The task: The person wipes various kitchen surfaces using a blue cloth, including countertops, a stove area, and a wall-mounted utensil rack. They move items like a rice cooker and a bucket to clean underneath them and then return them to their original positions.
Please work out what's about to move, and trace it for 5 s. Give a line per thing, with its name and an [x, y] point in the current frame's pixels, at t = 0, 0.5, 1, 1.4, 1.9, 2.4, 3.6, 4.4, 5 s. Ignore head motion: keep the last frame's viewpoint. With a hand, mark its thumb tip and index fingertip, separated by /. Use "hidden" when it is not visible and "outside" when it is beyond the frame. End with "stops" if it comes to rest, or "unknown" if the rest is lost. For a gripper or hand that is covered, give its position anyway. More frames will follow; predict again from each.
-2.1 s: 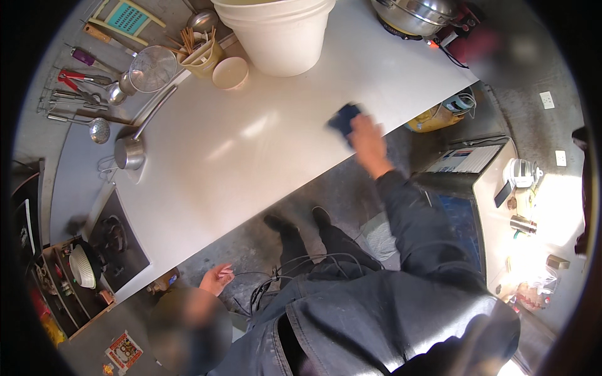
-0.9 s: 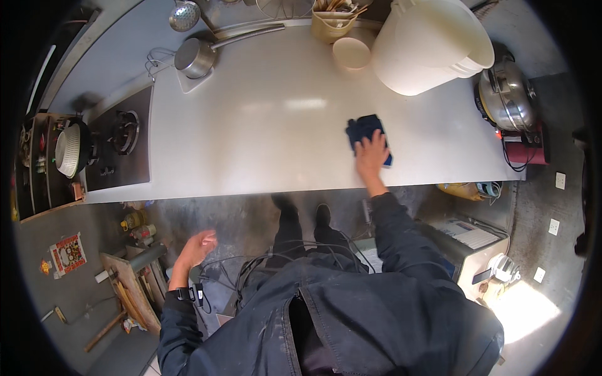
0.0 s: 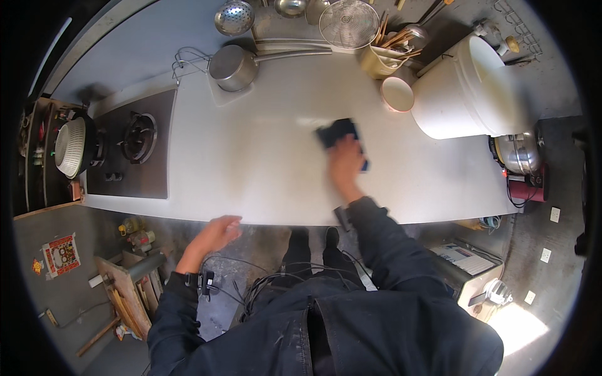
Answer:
dark blue cloth: [341, 141] [301, 153] [277, 83] [274, 67] [286, 105] [285, 115] [246, 134] outside hidden
left hand: [239, 233]/[238, 220] [301, 190]/[314, 168] [290, 91]/[283, 72] [287, 78]/[279, 61] [300, 122]/[295, 102] [290, 131]/[288, 111] [251, 149]/[246, 130] outside unknown
right hand: [331, 152]/[339, 141] [392, 163]/[407, 156] [390, 167]/[406, 161] [390, 171]/[406, 165] unknown

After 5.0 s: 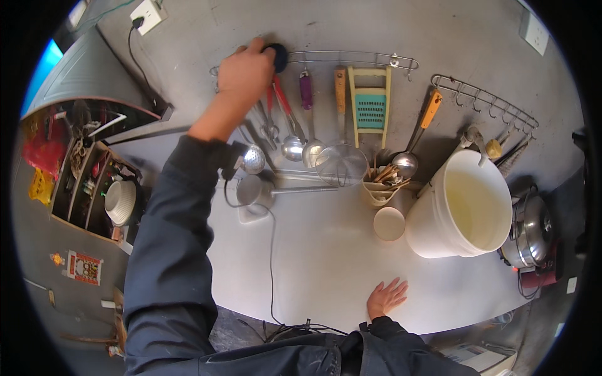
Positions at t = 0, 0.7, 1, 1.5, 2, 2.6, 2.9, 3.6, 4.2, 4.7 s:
dark blue cloth: [273, 57] [246, 68] [270, 61] [237, 53] [231, 69] [192, 68] [208, 85] [220, 117] [344, 116] [402, 120]
left hand: [268, 65]/[268, 59] [240, 76]/[240, 71] [263, 68]/[264, 59] [225, 63]/[237, 52] [217, 80]/[230, 70] [191, 78]/[194, 65] [210, 101]/[214, 88] [210, 130]/[208, 119] [330, 131]/[340, 110] [396, 138]/[408, 121]

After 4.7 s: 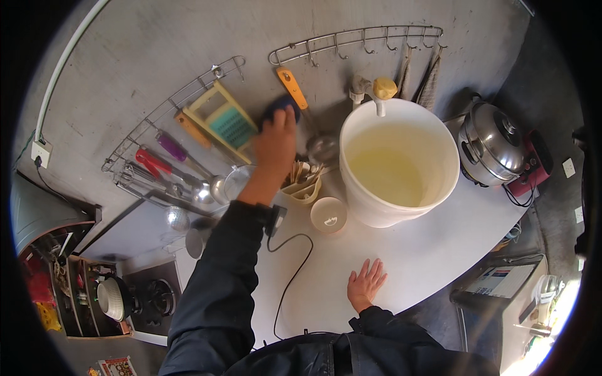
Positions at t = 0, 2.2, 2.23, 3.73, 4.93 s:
dark blue cloth: [281, 111] [312, 86] [309, 83] [224, 314] [188, 254]
left hand: [285, 131]/[287, 108] [314, 109]/[306, 84] [313, 106]/[304, 81] [227, 324]/[227, 313] [195, 247]/[185, 242]
right hand: [353, 275]/[368, 262] [347, 275]/[362, 262] [348, 274]/[363, 262] [368, 261]/[380, 247] [295, 266]/[298, 250]

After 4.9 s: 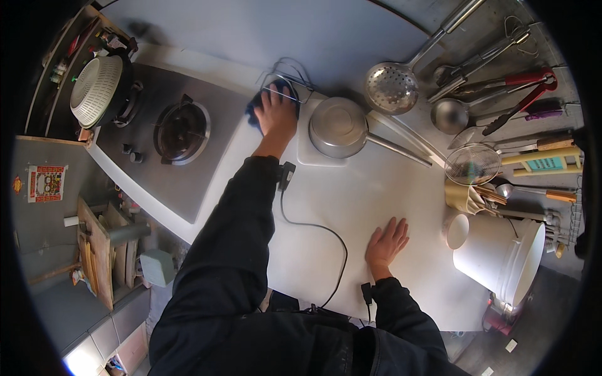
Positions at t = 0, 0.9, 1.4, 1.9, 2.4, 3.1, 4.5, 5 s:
dark blue cloth: [273, 105] [209, 228] [231, 185] [254, 129] [227, 243] [310, 314] hidden hidden
left hand: [293, 106]/[283, 88] [233, 210]/[218, 195] [247, 169]/[232, 155] [274, 124]/[262, 107] [248, 227]/[241, 210] [263, 296]/[263, 284] [231, 349]/[232, 345] [253, 368]/[258, 362]
right hand: [379, 229]/[395, 218] [380, 221]/[396, 210] [380, 222]/[395, 212] [378, 227]/[395, 215] [379, 219]/[395, 208] [334, 275]/[335, 254] [213, 184]/[211, 171] unknown

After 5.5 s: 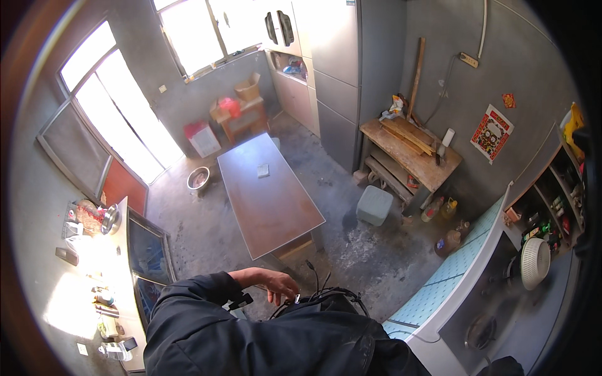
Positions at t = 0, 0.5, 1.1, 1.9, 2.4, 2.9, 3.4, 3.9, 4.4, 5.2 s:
dark blue cloth: hidden [395, 369] [395, 369] [395, 369] [395, 369] [395, 369] [394, 368] [414, 365] [416, 354] [475, 308]
left hand: [293, 299]/[296, 299] [293, 295]/[296, 299] [272, 298]/[269, 299] [265, 293]/[270, 294] [233, 313]/[240, 316] [250, 278]/[254, 280] [290, 240]/[293, 241] [490, 282]/[526, 243] [508, 223]/[528, 192] [438, 165]/[445, 168]

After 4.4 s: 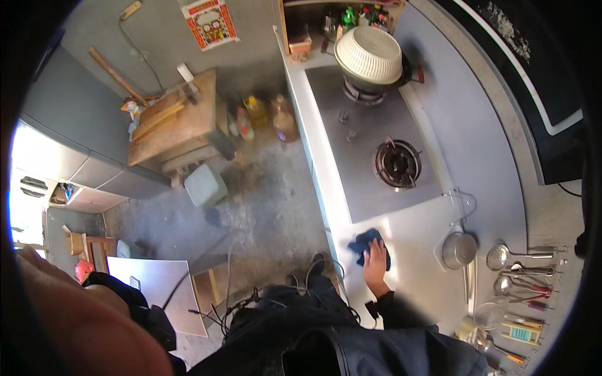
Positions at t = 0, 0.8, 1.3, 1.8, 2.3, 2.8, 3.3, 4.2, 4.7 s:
dark blue cloth: [370, 247] [364, 152] [355, 185] [401, 212] [426, 197] [412, 148] [399, 119] [385, 126] [359, 127]
left hand: [107, 334]/[47, 249] [137, 167]/[146, 155] [149, 153]/[155, 145] [168, 137]/[174, 133] [195, 132]/[198, 129] [190, 141]/[193, 137] [194, 148]/[198, 143] [206, 160]/[210, 156] [200, 166]/[204, 161]
right hand: [364, 252]/[372, 243] [351, 153]/[367, 143] [342, 191]/[355, 177] [396, 215]/[408, 206] [423, 195]/[428, 184] [411, 145]/[412, 138] [379, 114]/[380, 112] [379, 127]/[380, 118] [357, 136]/[352, 122]

